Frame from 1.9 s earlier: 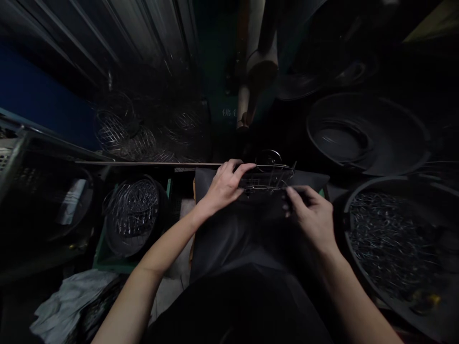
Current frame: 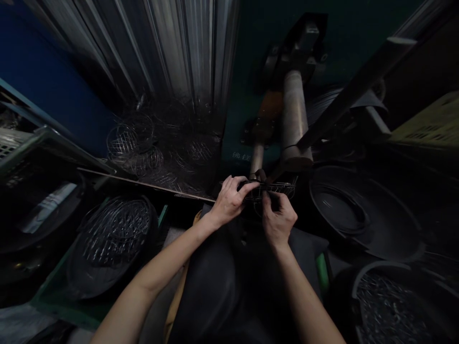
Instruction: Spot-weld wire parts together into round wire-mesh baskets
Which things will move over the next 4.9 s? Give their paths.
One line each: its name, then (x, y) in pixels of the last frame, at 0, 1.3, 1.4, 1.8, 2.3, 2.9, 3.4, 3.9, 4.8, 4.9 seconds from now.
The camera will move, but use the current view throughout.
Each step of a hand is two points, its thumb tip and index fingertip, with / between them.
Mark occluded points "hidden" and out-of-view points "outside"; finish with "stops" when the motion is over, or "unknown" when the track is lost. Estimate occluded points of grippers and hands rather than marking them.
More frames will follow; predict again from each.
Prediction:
round wire-mesh basket: (263, 193) (272, 240) (266, 239) (272, 238) (267, 235) (267, 241) (269, 217) (264, 206) (267, 215) (266, 212)
small bent wire piece: hidden hidden hidden hidden (299, 268) (278, 256) (269, 220) (267, 206) (269, 215) (267, 212)
left hand: (243, 196)/(257, 183) (254, 242)/(264, 216) (248, 243)/(255, 213) (250, 240)/(256, 218) (252, 241)/(262, 219) (246, 243)/(269, 226) (243, 223)/(263, 207) (244, 213)/(260, 194) (247, 225)/(261, 204) (246, 222)/(259, 202)
right hand: (265, 193)/(265, 193) (417, 327)/outside unknown

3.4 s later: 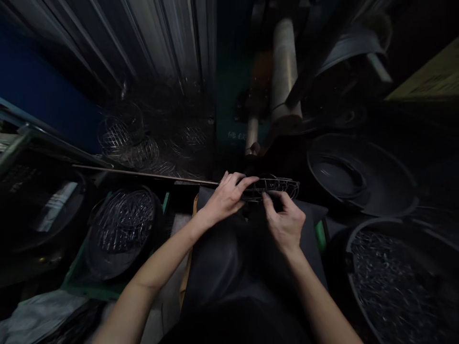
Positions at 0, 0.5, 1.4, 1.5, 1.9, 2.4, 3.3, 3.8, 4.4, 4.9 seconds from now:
round wire-mesh basket: (264, 188) (259, 178) (263, 186) (261, 184) (258, 176) (259, 169) (259, 160) (267, 210) (258, 211) (270, 214)
small bent wire piece: (264, 190) (261, 177) (264, 186) (263, 184) (263, 175) (265, 168) (263, 164) hidden hidden hidden
left hand: (240, 198)/(258, 179) (240, 187)/(254, 167) (244, 198)/(256, 177) (243, 196)/(254, 175) (240, 188)/(252, 167) (243, 180)/(253, 161) (242, 172)/(250, 156) (253, 217)/(265, 192) (239, 220)/(228, 188) (247, 217)/(251, 188)
right hand: (266, 194)/(264, 195) (262, 180)/(262, 181) (267, 191)/(266, 193) (265, 189)/(265, 191) (263, 180)/(264, 181) (264, 171)/(265, 173) (264, 172)/(263, 169) (356, 278)/(383, 297) (367, 274)/(376, 294) (379, 272)/(408, 269)

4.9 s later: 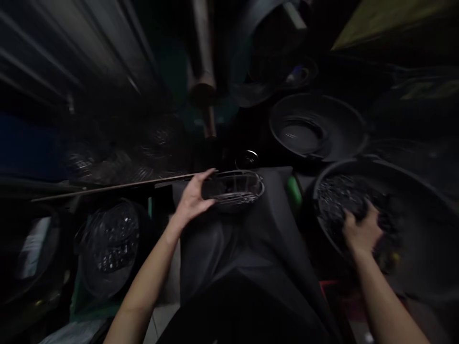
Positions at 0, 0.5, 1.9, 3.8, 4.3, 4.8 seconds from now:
round wire-mesh basket: (232, 188) (235, 189) (207, 155) (224, 190) (218, 188) (228, 177)
small bent wire piece: hidden (287, 216) (210, 156) hidden hidden hidden
left hand: (213, 197)/(207, 169) (213, 196)/(220, 170) (191, 167)/(201, 149) (211, 202)/(195, 174) (197, 198)/(194, 174) (206, 192)/(204, 165)
right hand: (337, 206)/(356, 196) (286, 210)/(289, 200) (210, 159)/(212, 159) unknown

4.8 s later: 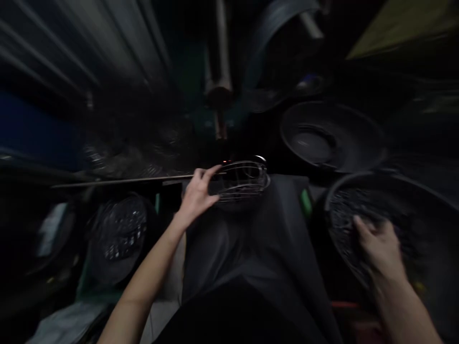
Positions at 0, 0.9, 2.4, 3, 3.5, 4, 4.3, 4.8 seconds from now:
round wire-mesh basket: (238, 182) (232, 173) (219, 152) (219, 147) (237, 190) (234, 192) (232, 184) (226, 174)
small bent wire piece: hidden (243, 174) (222, 152) (223, 150) hidden hidden hidden hidden
small bent wire piece: hidden hidden hidden hidden hidden hidden (311, 224) (238, 177)
left hand: (215, 194)/(216, 167) (215, 184)/(225, 162) (204, 162)/(212, 144) (204, 161)/(209, 140) (227, 200)/(229, 175) (217, 206)/(200, 177) (216, 195)/(205, 167) (213, 183)/(223, 163)

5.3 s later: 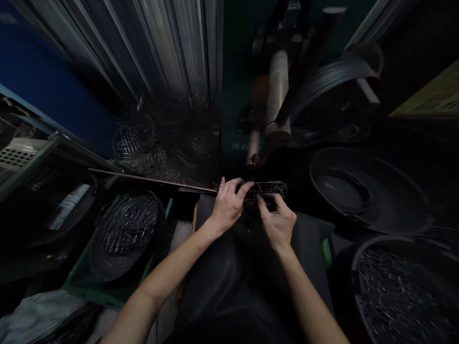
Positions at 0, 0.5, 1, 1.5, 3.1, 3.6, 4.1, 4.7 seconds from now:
round wire-mesh basket: (252, 192) (252, 185) (254, 177) (255, 176) (259, 214) (260, 212) (256, 201) (258, 200)
small bent wire piece: (258, 194) (257, 188) (258, 181) (257, 180) hidden hidden hidden hidden
left hand: (238, 198)/(251, 182) (240, 192)/(251, 177) (240, 184)/(251, 169) (240, 183)/(252, 169) (244, 225)/(232, 195) (241, 217)/(243, 191) (241, 209)/(238, 182) (251, 208)/(259, 191)
right hand: (260, 195)/(261, 197) (257, 189)/(259, 190) (258, 182)/(259, 183) (257, 181)/(258, 182) unknown

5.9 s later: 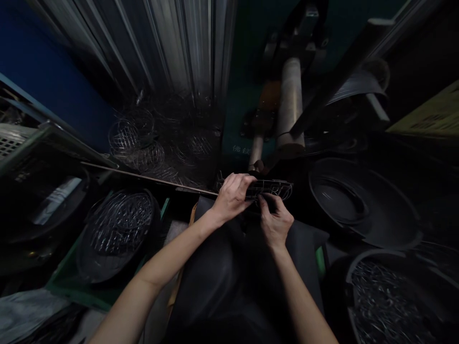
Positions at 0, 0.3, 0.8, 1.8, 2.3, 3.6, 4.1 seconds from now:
round wire-mesh basket: (256, 189) (256, 186) (256, 183) (260, 231) (260, 232) (258, 189) (259, 184)
left hand: (251, 196)/(256, 181) (252, 192)/(255, 179) (253, 189)/(255, 175) (246, 244)/(238, 211) (251, 238)/(261, 217) (251, 197)/(252, 183) (252, 191)/(251, 177)

